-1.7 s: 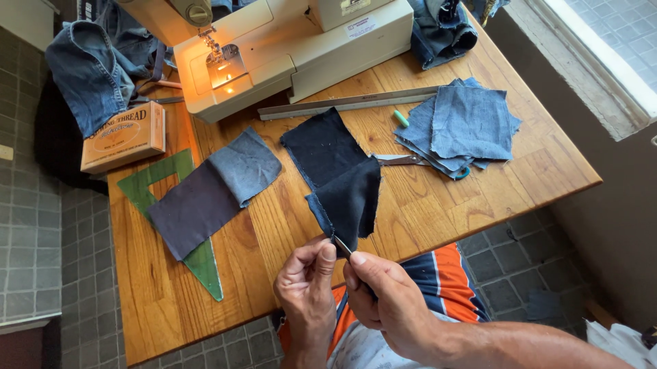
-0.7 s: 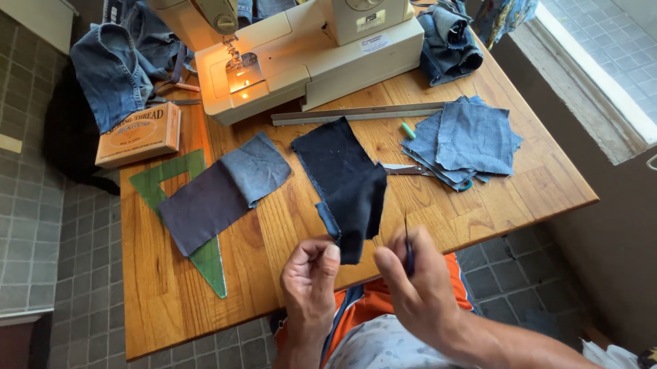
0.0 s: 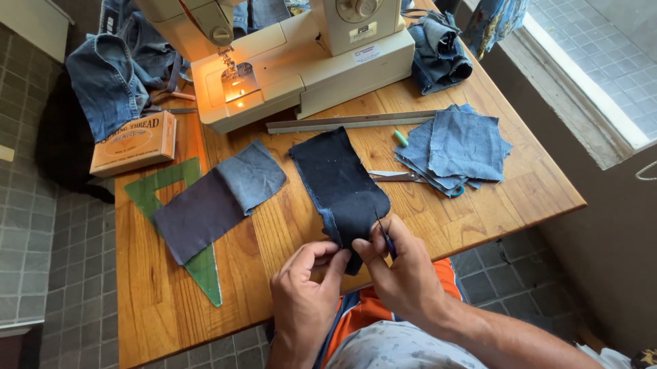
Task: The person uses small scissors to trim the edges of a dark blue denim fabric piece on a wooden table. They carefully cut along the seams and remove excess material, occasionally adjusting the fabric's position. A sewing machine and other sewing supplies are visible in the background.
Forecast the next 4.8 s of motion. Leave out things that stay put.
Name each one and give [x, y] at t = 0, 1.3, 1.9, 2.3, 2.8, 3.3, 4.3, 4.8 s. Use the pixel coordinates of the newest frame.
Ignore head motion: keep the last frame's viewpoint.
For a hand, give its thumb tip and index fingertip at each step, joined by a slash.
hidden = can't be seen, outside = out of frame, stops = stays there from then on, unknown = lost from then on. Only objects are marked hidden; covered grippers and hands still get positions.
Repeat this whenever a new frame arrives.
small blue-handled thread snips: [387, 239] [359, 264] [359, 262] [359, 264] [390, 262] [391, 229] [365, 281] [363, 276]
left hand: [347, 252]/[339, 254] [341, 258]/[343, 253] [342, 258]/[343, 255] [342, 259]/[343, 256] [340, 257]/[341, 253] [337, 263]/[336, 266] [342, 265]/[340, 263] [343, 265]/[340, 264]
right hand: [360, 243]/[382, 253] [364, 266]/[382, 297] [363, 266]/[379, 295] [360, 266]/[378, 294] [373, 259]/[382, 273] [362, 231]/[364, 237] [367, 274]/[384, 309] [366, 275]/[382, 304]

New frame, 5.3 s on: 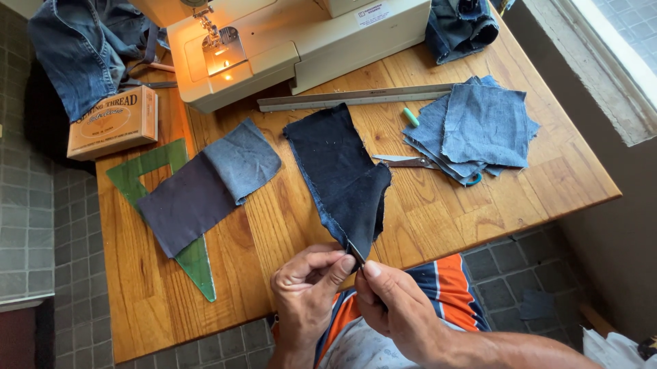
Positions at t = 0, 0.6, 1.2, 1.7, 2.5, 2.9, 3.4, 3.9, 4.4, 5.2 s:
dark blue denim piece: [342, 184] [347, 184] [345, 182] [347, 180] [346, 181] [354, 197] [358, 184] [371, 184] [372, 194] [367, 197]
small blue-handled thread snips: [363, 264] [367, 267] [367, 271] [364, 267] [361, 266] [373, 254] [389, 237] [407, 218] [390, 262] [389, 262]
left hand: [351, 260]/[348, 258] [354, 261]/[348, 264] [351, 262]/[344, 261] [355, 261]/[349, 258] [355, 262]/[350, 259] [346, 259]/[344, 252] [353, 240]/[341, 228] [363, 204]/[359, 198] [358, 236]/[358, 237] [355, 244]/[355, 238]
right hand: [369, 264]/[373, 301] [374, 263]/[378, 301] [371, 269]/[376, 306] [364, 269]/[375, 308] [362, 267]/[369, 304] [384, 264]/[400, 303] [395, 246]/[410, 284] [419, 225]/[425, 267] [395, 252]/[401, 297] [393, 255]/[407, 298]

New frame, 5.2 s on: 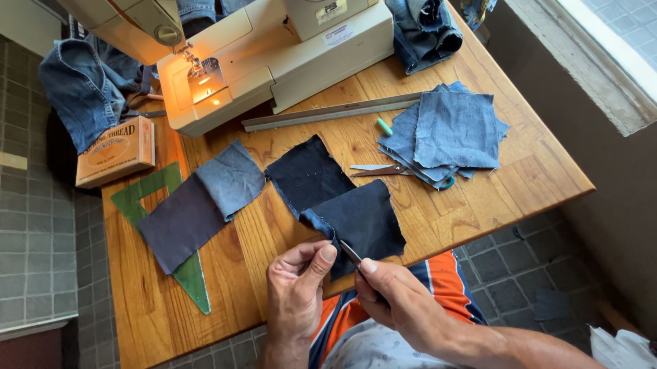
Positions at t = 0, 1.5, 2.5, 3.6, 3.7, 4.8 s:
dark blue denim piece: [339, 205] [337, 206] [328, 207] [318, 207] stops
small blue-handled thread snips: [360, 266] [361, 259] [375, 200] [366, 209] [364, 210] [340, 278]
left hand: [331, 251]/[333, 245] [335, 247]/[337, 241] [330, 251]/[334, 247] [329, 249]/[327, 255] [328, 253]/[327, 260] [310, 254]/[312, 252]
right hand: [363, 259]/[380, 300] [365, 258]/[382, 295] [348, 210]/[352, 201] [342, 220]/[350, 230] [342, 220]/[349, 229] [341, 274]/[353, 318]

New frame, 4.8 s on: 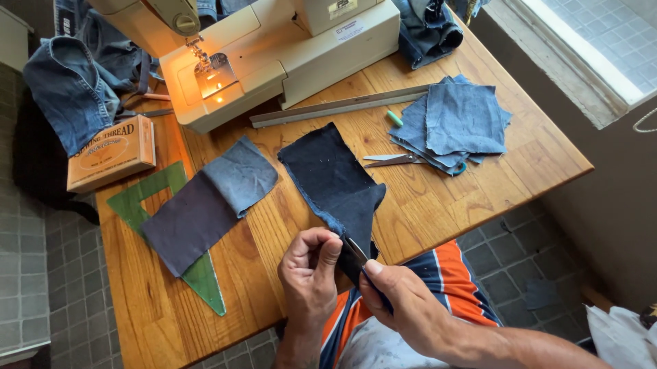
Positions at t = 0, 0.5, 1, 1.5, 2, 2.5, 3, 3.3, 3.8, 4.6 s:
small blue-handled thread snips: [365, 265] [363, 256] [358, 253] [359, 254] [359, 253] [361, 251] [360, 250] [371, 235] [390, 208] [391, 186]
left hand: [336, 242]/[335, 242] [340, 241]/[338, 243] [343, 240]/[340, 242] [343, 240]/[339, 239] [343, 239]/[338, 238] [343, 236]/[339, 237] [343, 235]/[340, 238] [325, 233]/[328, 238] [358, 237]/[349, 226] [342, 227]/[341, 221]
right hand: [367, 261]/[382, 305] [367, 253]/[380, 300] [361, 258]/[375, 302] [361, 258]/[365, 305] [362, 256]/[364, 302] [363, 254]/[370, 301] [361, 253]/[371, 303] [366, 264]/[382, 297] [354, 220]/[386, 216] [355, 215]/[385, 212]

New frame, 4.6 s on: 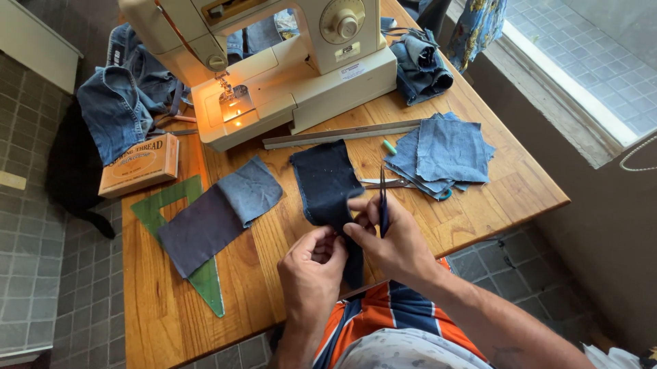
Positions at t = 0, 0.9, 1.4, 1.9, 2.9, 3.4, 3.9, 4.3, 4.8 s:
dark blue denim piece: [334, 207] [351, 210] [364, 218] [367, 213] stops
small blue-handled thread snips: [383, 203] [374, 176] [414, 159] [416, 170] [373, 264] stops
left hand: [338, 237]/[338, 233] [350, 243]/[351, 242] [347, 241]/[345, 244] [353, 248]/[351, 242] [354, 246]/[354, 245] [355, 249]/[335, 241] [357, 245]/[337, 241] [359, 247]/[339, 243] [353, 244]/[338, 243]
right hand: [350, 227]/[376, 226] [351, 194]/[373, 188] [368, 177]/[400, 182] [394, 157]/[406, 178] [378, 264]/[394, 299] [382, 264]/[391, 302] [380, 261]/[391, 300] stops

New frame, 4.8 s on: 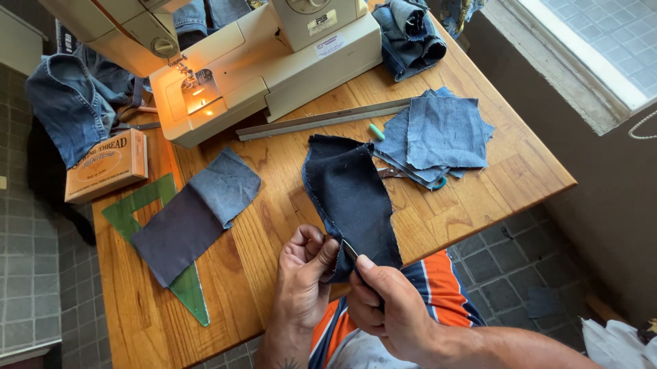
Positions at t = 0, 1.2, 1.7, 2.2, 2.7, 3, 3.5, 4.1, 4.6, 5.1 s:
dark blue denim piece: [351, 206] [350, 201] [345, 202] [339, 205] [327, 215] [328, 212] [330, 208] stops
small blue-handled thread snips: [358, 260] [358, 251] [368, 260] [364, 272] [344, 273] [333, 275] [330, 269] [334, 265] [336, 263] [340, 261]
left hand: [335, 244]/[319, 243] [338, 247]/[327, 244] [338, 244]/[337, 242] [333, 243]/[332, 241] [322, 250]/[327, 245] stops
right hand: [363, 258]/[376, 299] [361, 251]/[378, 289] [360, 273]/[374, 282] [360, 290]/[361, 257] [339, 279]/[342, 257] [329, 282]/[332, 261] [323, 276]/[329, 258] [326, 271]/[337, 255] [327, 271]/[337, 252] [331, 269]/[343, 251]

